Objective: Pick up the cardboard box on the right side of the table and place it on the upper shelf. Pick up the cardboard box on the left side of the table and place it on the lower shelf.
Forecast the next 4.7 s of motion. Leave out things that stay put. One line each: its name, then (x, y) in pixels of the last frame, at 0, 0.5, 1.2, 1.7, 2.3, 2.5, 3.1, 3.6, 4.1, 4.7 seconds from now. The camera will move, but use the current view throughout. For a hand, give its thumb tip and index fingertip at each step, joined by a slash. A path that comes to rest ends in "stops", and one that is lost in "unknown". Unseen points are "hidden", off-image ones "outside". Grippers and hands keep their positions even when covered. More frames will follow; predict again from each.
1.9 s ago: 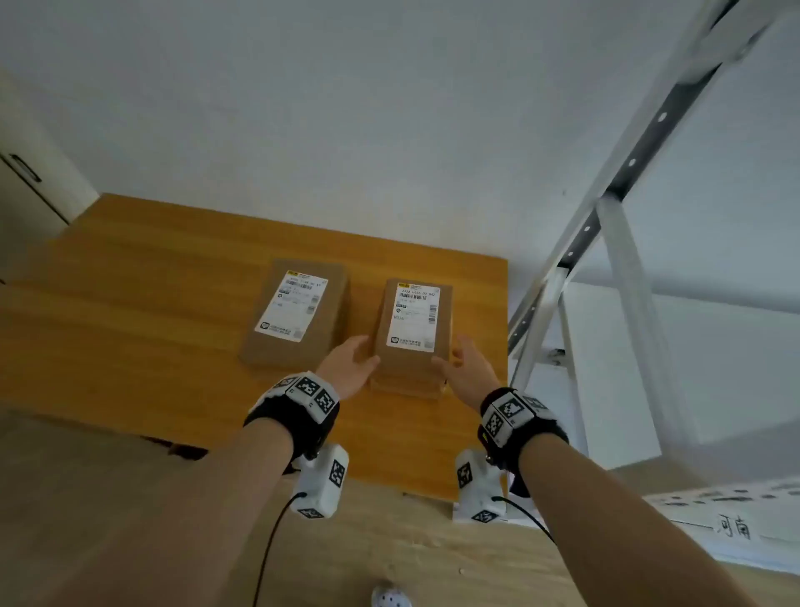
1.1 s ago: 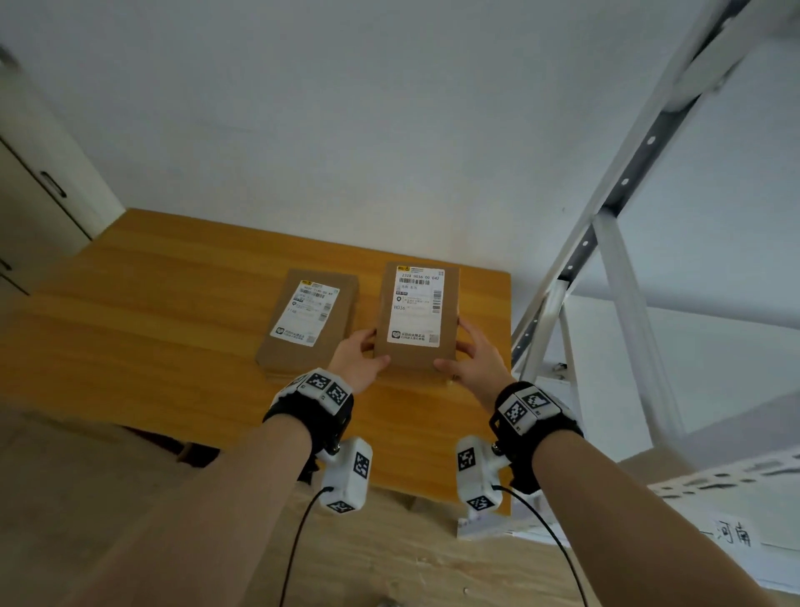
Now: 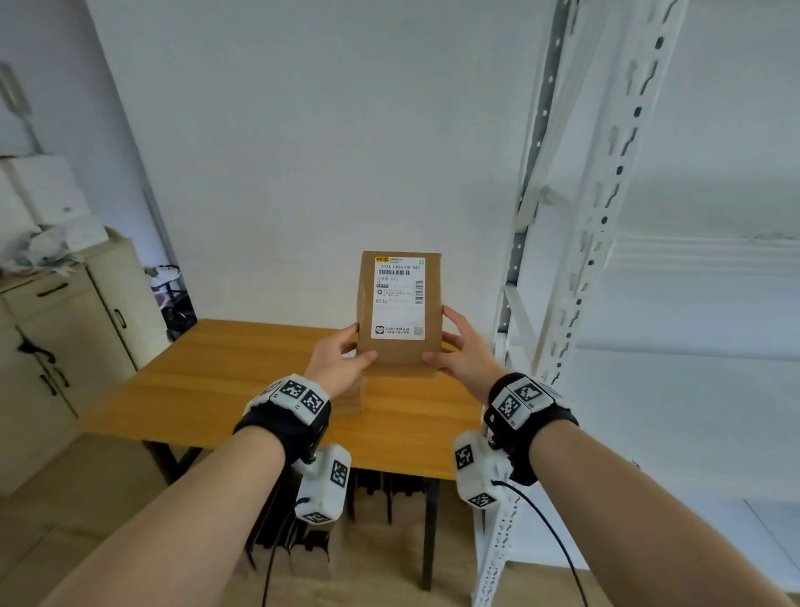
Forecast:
narrow cardboard box with label: (399, 313) (495, 337) outside outside (751, 159) (727, 172) (714, 181) stops
left hand: (377, 356)/(366, 321) (472, 409)/(445, 349) outside outside (765, 129)/(754, 139) (740, 137)/(719, 145) (734, 154)/(698, 144) outside/(779, 209) outside/(755, 402) (476, 440)/(467, 444)
right hand: (421, 361)/(437, 309) (539, 413)/(549, 331) outside outside outside outside/(776, 154) outside/(796, 159) outside outside (574, 444)/(561, 424)

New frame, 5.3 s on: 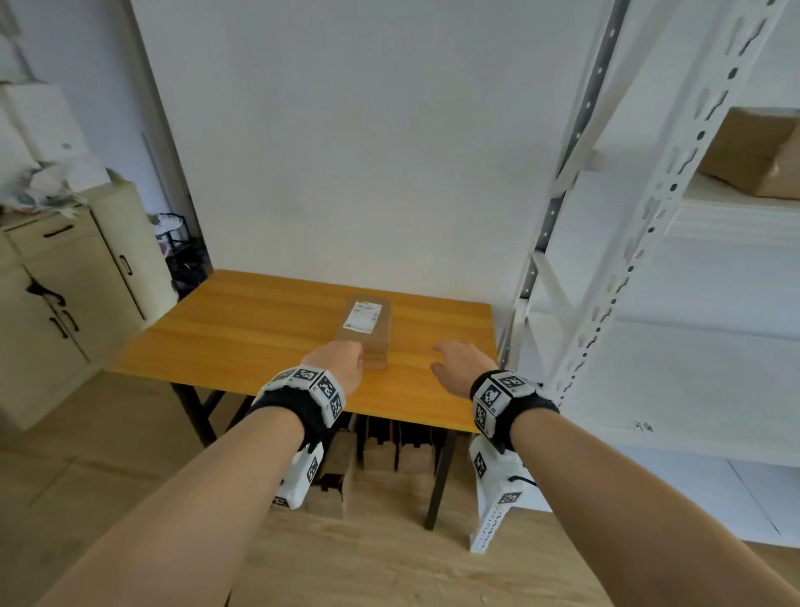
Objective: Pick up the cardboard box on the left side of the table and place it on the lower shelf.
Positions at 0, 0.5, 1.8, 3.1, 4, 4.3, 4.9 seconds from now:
wide cardboard box with label: (365, 330) (365, 330) (371, 271) (411, 255) (786, 380) outside (796, 366)
left hand: (360, 354)/(361, 357) (336, 321)/(338, 325) (352, 301)/(347, 282) (377, 313)/(363, 269) (743, 466)/(706, 387) outside (788, 404)/(749, 368)
right hand: (435, 360)/(436, 354) (392, 325)/(392, 323) (381, 304)/(395, 274) (426, 324)/(454, 264) outside outside outside

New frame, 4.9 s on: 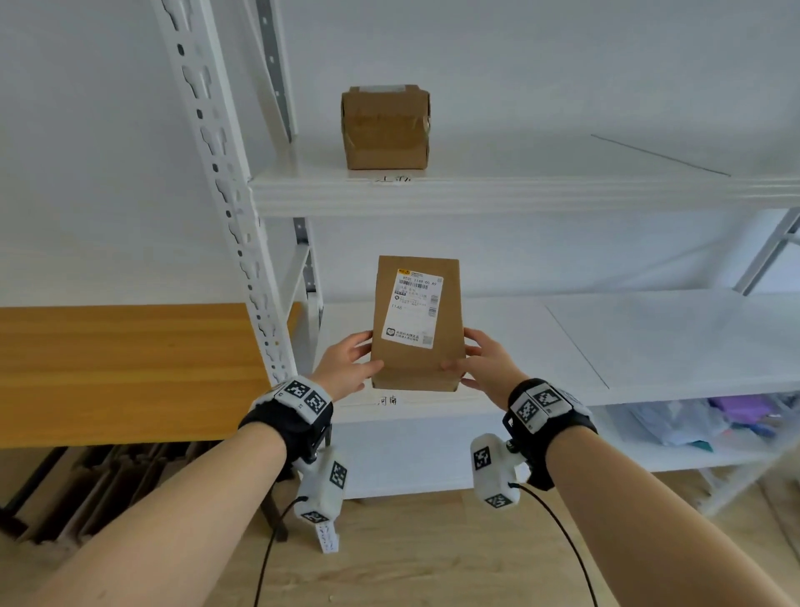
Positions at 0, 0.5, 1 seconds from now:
wide cardboard box with label: (416, 323) (391, 320) (387, 333)
left hand: (384, 361)/(374, 332) (364, 340)/(361, 333) (364, 350)/(361, 344)
right hand: (443, 369)/(455, 332) (408, 347)/(419, 329) (403, 354)/(415, 341)

